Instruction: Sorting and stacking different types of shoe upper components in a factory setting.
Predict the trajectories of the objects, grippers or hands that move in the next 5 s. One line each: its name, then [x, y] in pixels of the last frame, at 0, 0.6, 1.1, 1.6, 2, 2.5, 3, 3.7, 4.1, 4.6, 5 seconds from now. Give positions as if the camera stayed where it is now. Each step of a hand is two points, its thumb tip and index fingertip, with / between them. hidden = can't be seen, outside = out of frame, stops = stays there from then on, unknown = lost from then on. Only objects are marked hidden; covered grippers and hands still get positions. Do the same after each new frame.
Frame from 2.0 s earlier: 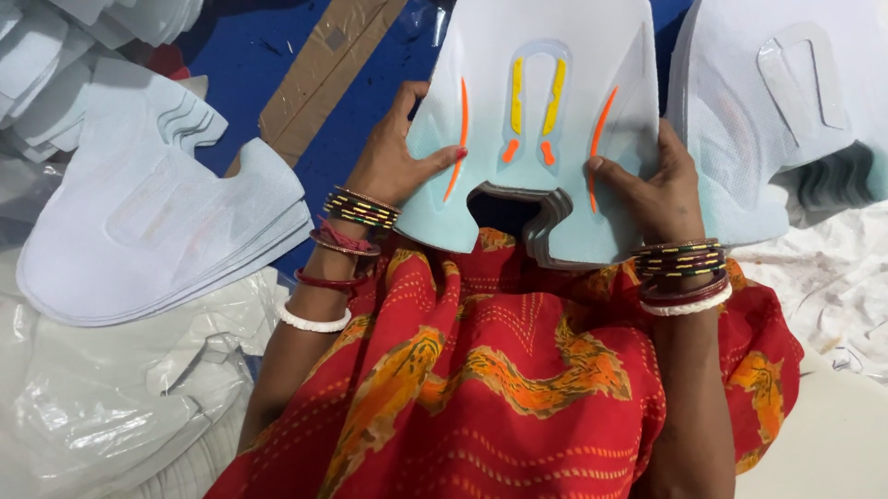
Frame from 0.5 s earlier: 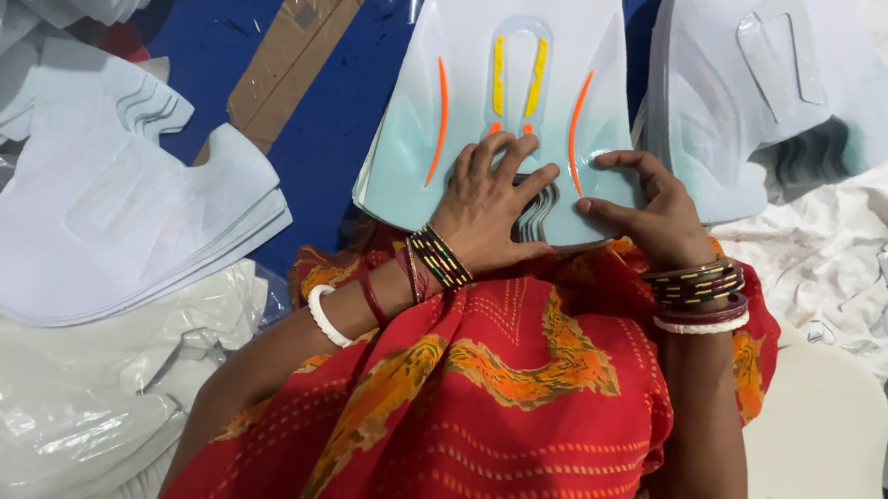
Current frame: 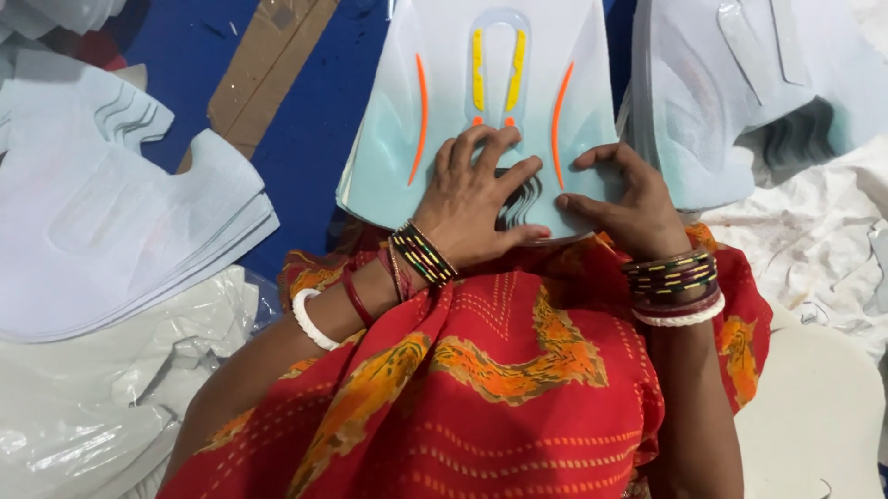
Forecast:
white and mint shoe upper with orange and yellow stripes: [495, 75] [503, 71] [503, 71] [520, 75] [527, 73] [530, 74] [531, 76] [517, 70] stops
left hand: [540, 240]/[535, 162] [548, 229]/[570, 175] [528, 212]/[544, 156] [413, 177]/[381, 129] [454, 147]/[395, 50] [433, 212]/[422, 188] [437, 206]/[417, 185] [472, 126]/[412, 46] [469, 157]/[420, 86] [469, 133]/[423, 52] [482, 109]/[453, 15]
right hand: [564, 203]/[582, 171] [624, 214]/[642, 196] [595, 202]/[623, 157] [489, 141]/[497, 73] [489, 140]/[498, 72] [495, 140]/[505, 73] [494, 142]/[504, 75] [500, 128]/[505, 60] [448, 83]/[426, 9] [512, 5]/outside [492, 73]/outside

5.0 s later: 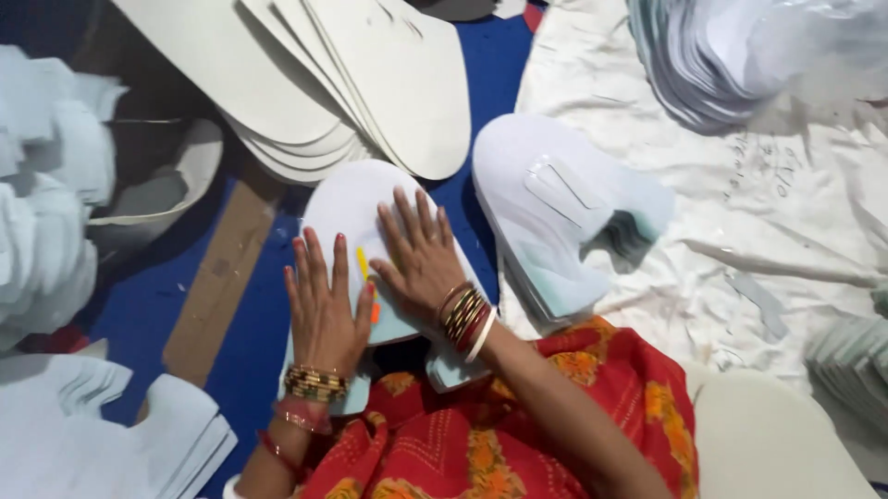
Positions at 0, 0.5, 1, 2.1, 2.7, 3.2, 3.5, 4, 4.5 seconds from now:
cream foam lining piece: [770, 444] [770, 444] [737, 469] [344, 294] [375, 266] [378, 268] [360, 256] stops
white and mint shoe upper with orange and yellow stripes: [562, 197] [562, 197] [562, 197] [562, 197] [562, 197] [576, 192] [568, 189] [576, 182] [570, 181]
left hand: [373, 286]/[331, 235] [350, 273]/[304, 243] unknown
right hand: [374, 258]/[383, 203] [577, 279]/[598, 251] [773, 458]/[815, 424] [441, 264]/[448, 236] [476, 250]/[484, 226] [475, 167]/[495, 160] [480, 157]/[492, 160] [519, 163]/[521, 164] [509, 162]/[511, 165]

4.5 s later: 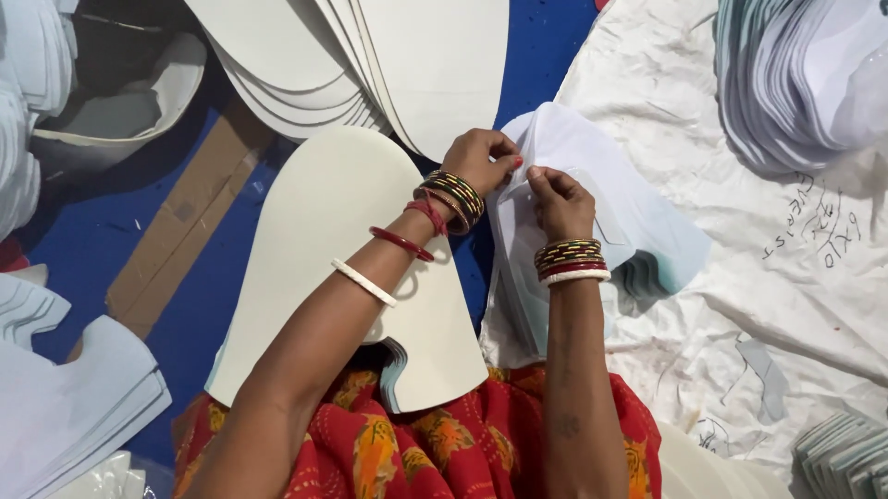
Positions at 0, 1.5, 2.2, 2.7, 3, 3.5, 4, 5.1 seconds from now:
white and mint shoe upper with orange and yellow stripes: [594, 205] outside [356, 276] [349, 267] [348, 269] [381, 304] [382, 295] [364, 340]
clear U-shaped backing film: hidden hidden [346, 296] [332, 285] [320, 294] [505, 283] hidden hidden
left hand: [521, 157]/[514, 156] [514, 192]/[538, 194] [262, 316]/[303, 310] [270, 323]/[303, 314] [271, 322]/[309, 317] [270, 333]/[308, 319] [284, 312]/[309, 295] [266, 350]/[327, 309]
right hand: [533, 169]/[533, 172] outside [319, 371]/[328, 345] [322, 328]/[340, 313] [311, 331]/[322, 324] [560, 287]/[554, 289] [812, 480]/[819, 472] [511, 432]/[585, 373]

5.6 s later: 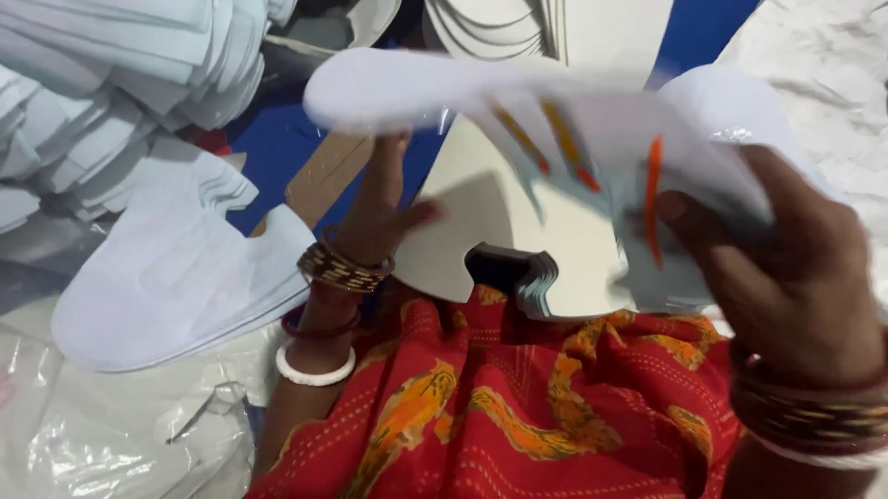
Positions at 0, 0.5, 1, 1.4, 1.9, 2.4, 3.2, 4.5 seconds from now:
white and mint shoe upper with orange and yellow stripes: [541, 132] [549, 155] [527, 174] [525, 174] [520, 174] [518, 174] [508, 175] [504, 175]
left hand: [435, 222]/[413, 85] [450, 199]/[451, 164] [460, 217]/[448, 186] [459, 214]/[446, 185] [456, 211]/[443, 182] [450, 202]/[435, 175] [505, 265]/[538, 240] [538, 308]/[539, 236]
right hand: [670, 205]/[676, 164] [600, 241]/[620, 195] [567, 239]/[583, 211] [567, 237]/[582, 206] [562, 235]/[577, 207] [558, 233]/[573, 202] [586, 250]/[604, 211] [560, 276]/[569, 250]

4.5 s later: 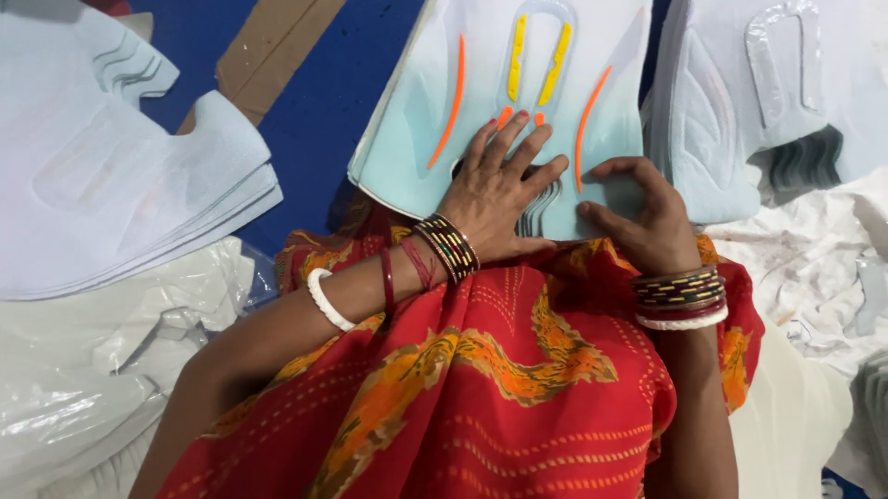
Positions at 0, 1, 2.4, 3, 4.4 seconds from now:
white and mint shoe upper with orange and yellow stripes: [531, 69] [545, 68] [582, 72] [578, 81] [545, 69]
left hand: [550, 246]/[563, 157] [553, 183]/[543, 111] [466, 183]/[454, 158] [463, 197]/[450, 162] [514, 162]/[487, 62]
right hand: [584, 211]/[599, 179] [647, 200]/[701, 147] [501, 136]/[549, 24] [491, 173]/[548, 29] [518, 102]/[549, 21]

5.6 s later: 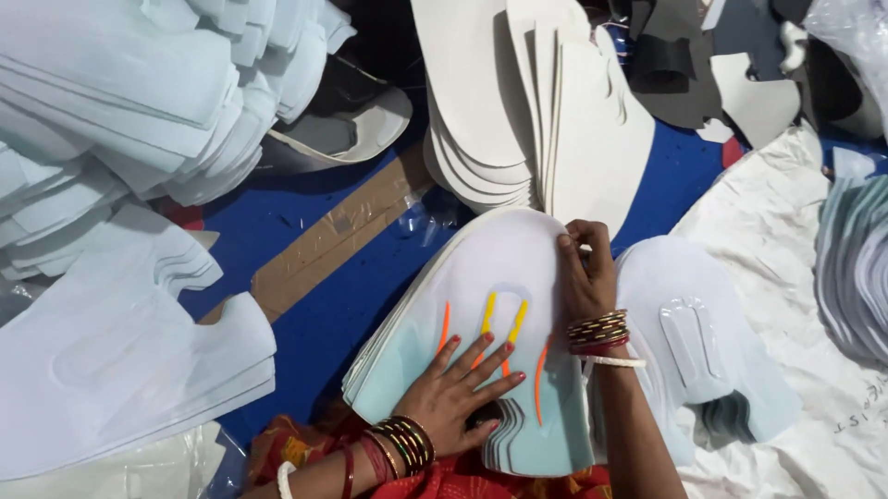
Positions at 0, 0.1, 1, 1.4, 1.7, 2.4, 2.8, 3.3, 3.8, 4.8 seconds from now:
left hand: [498, 424]/[523, 370] [497, 425]/[525, 371] [577, 357]/[604, 305] [568, 296]/[582, 240] [526, 205]/[520, 169] [510, 263]/[505, 202] [470, 381]/[422, 293] [506, 429]/[504, 346] [504, 431]/[514, 355] [481, 389]/[491, 318]
right hand: [564, 236]/[569, 231] [562, 232]/[567, 227] [509, 323]/[550, 280] [519, 315]/[560, 281] [520, 315]/[564, 278] [526, 317]/[569, 280] [526, 320]/[569, 280] [501, 326]/[507, 277] [631, 281]/[644, 264] outside

